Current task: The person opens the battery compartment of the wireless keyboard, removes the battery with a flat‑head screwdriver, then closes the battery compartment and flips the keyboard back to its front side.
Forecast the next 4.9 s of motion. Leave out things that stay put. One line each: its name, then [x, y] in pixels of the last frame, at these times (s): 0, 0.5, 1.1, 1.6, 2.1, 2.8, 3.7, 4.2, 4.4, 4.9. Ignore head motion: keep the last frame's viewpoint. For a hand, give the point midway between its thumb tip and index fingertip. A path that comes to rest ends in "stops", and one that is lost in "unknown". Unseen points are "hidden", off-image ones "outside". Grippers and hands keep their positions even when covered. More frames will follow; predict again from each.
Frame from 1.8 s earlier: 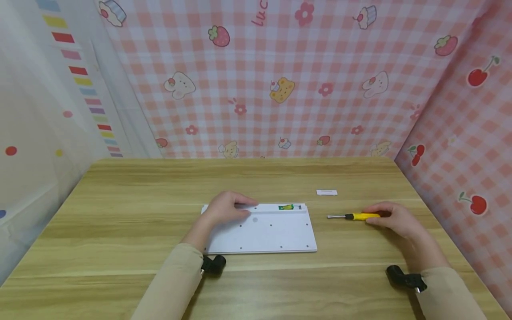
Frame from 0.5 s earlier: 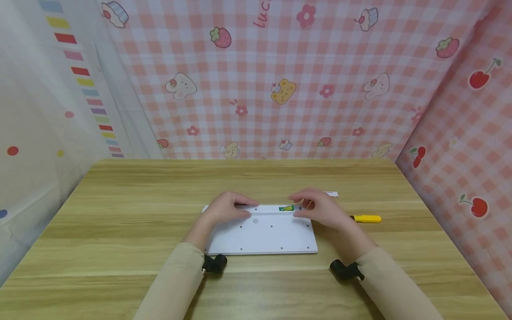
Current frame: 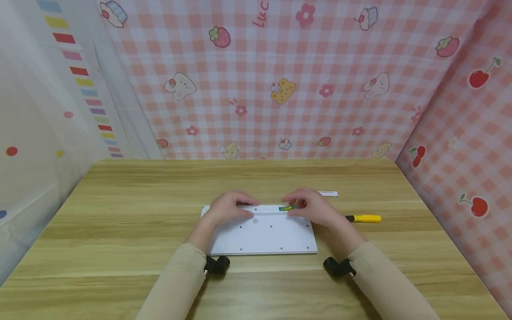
green and yellow battery: [287, 208] [287, 208] [285, 186] [280, 189] stops
right hand: [283, 205] [286, 204] [283, 183] [278, 186] [278, 187] [291, 180] [320, 188] stops

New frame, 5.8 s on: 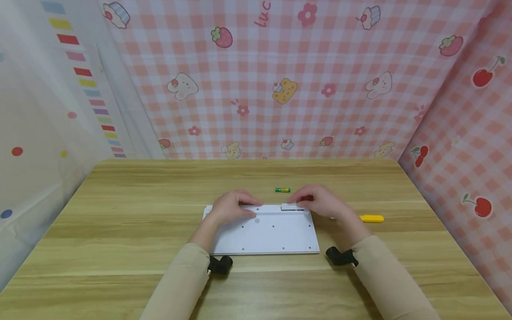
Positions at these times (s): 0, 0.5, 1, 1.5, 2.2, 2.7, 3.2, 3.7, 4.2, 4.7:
left hand: [258, 208] [258, 208] [257, 207] [257, 207] [257, 207] [258, 208] [283, 211] [311, 223] [314, 232] [314, 232]
right hand: [290, 202] [289, 203] [289, 204] [288, 208] [288, 208] [290, 207] [308, 204] [329, 209] [336, 211] [340, 208]

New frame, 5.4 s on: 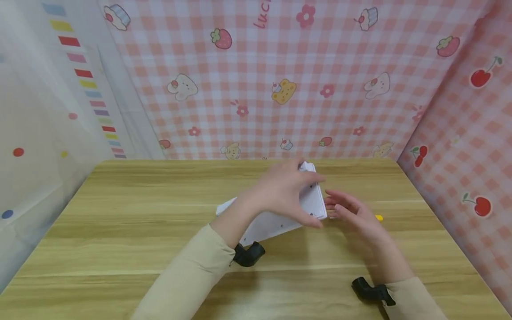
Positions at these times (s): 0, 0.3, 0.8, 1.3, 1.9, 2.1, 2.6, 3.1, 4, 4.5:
white wireless keyboard: [270, 212] [269, 201] [269, 196] [267, 195] [268, 196] [268, 196] [268, 199] [266, 203] [259, 220] [257, 227]
left hand: [319, 201] [310, 184] [290, 167] [268, 160] [253, 160] [247, 161] [233, 173] [222, 186] [210, 218] [209, 225]
right hand: [325, 198] [313, 199] [298, 202] [293, 207] [292, 208] [294, 208] [303, 206] [308, 204] [307, 206] [305, 214]

